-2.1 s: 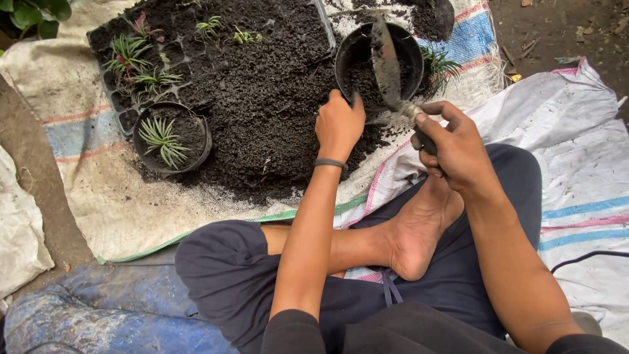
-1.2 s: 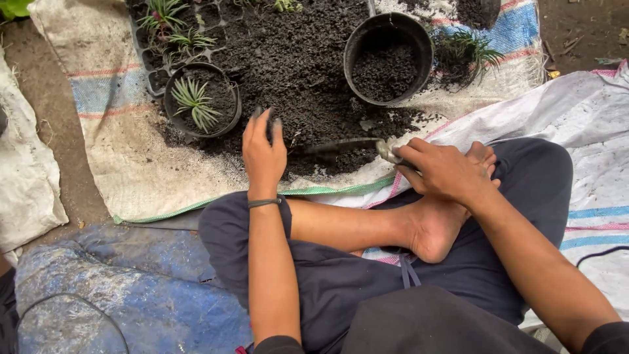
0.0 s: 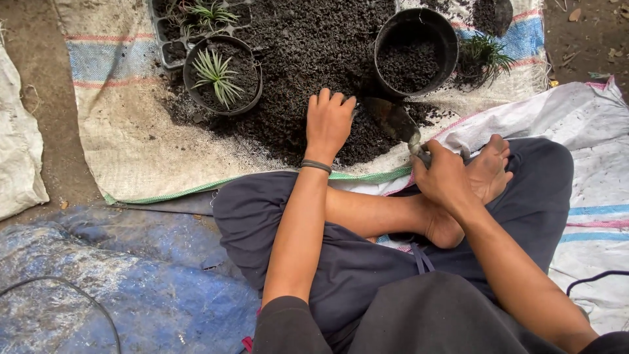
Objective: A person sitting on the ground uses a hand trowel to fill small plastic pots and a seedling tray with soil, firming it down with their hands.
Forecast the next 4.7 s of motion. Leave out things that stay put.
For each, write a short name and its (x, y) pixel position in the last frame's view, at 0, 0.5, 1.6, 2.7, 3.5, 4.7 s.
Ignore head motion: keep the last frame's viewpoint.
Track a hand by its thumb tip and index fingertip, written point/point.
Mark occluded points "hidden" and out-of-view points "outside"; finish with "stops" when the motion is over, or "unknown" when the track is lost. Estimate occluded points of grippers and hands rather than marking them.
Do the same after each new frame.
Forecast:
metal hand trowel with dark handle: (405, 132) (391, 120) (386, 114) (382, 142) (413, 111) (393, 124)
left hand: (352, 110)/(353, 100) (345, 106)/(347, 103) (345, 129)/(331, 110) (351, 125)/(355, 108) (336, 104)/(332, 84) (349, 118)/(340, 98)
right hand: (416, 160)/(423, 152) (403, 148)/(408, 137) (393, 139)/(402, 130) (393, 155)/(398, 154) (438, 122)/(437, 130) (406, 138)/(407, 137)

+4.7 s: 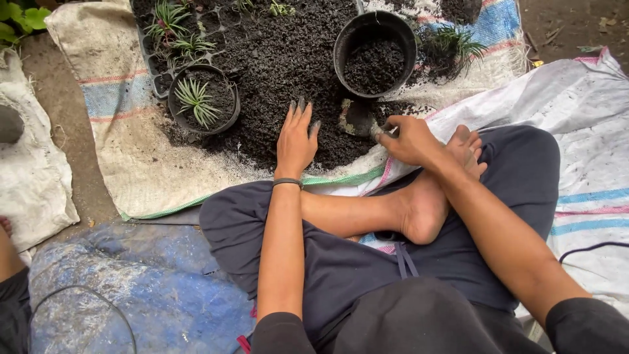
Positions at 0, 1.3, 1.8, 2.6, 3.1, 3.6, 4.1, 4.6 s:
metal hand trowel with dark handle: (368, 123) (366, 96) (356, 113) (364, 107) (439, 50) (440, 45) (420, 76) (427, 65)
left hand: (319, 121)/(310, 102) (332, 151)/(292, 91) (318, 117)/(290, 90) (312, 94)/(302, 69) (366, 68)/(370, 37) (363, 72)/(368, 54) (314, 124)/(307, 102) (298, 112)/(267, 99)
right hand: (380, 136)/(384, 134) (368, 129)/(373, 125) (364, 140)/(368, 136) (372, 134)/(372, 128) (440, 94)/(449, 80) (437, 87)/(446, 79) (416, 102)/(433, 95) (312, 155)/(304, 104)

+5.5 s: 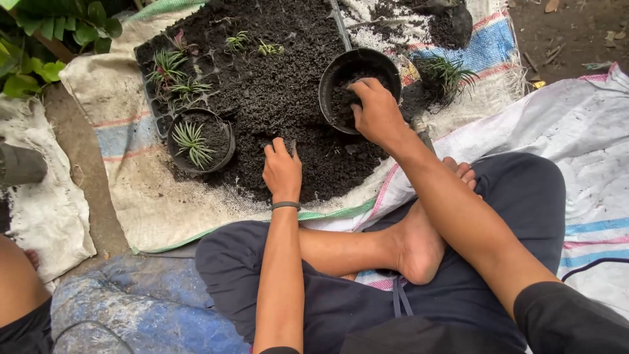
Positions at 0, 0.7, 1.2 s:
left hand: (293, 145)/(281, 146) (342, 104)/(345, 95) (321, 109)/(319, 92)
right hand: (358, 107)/(350, 90) (362, 89)/(359, 68) (360, 100)/(365, 79)

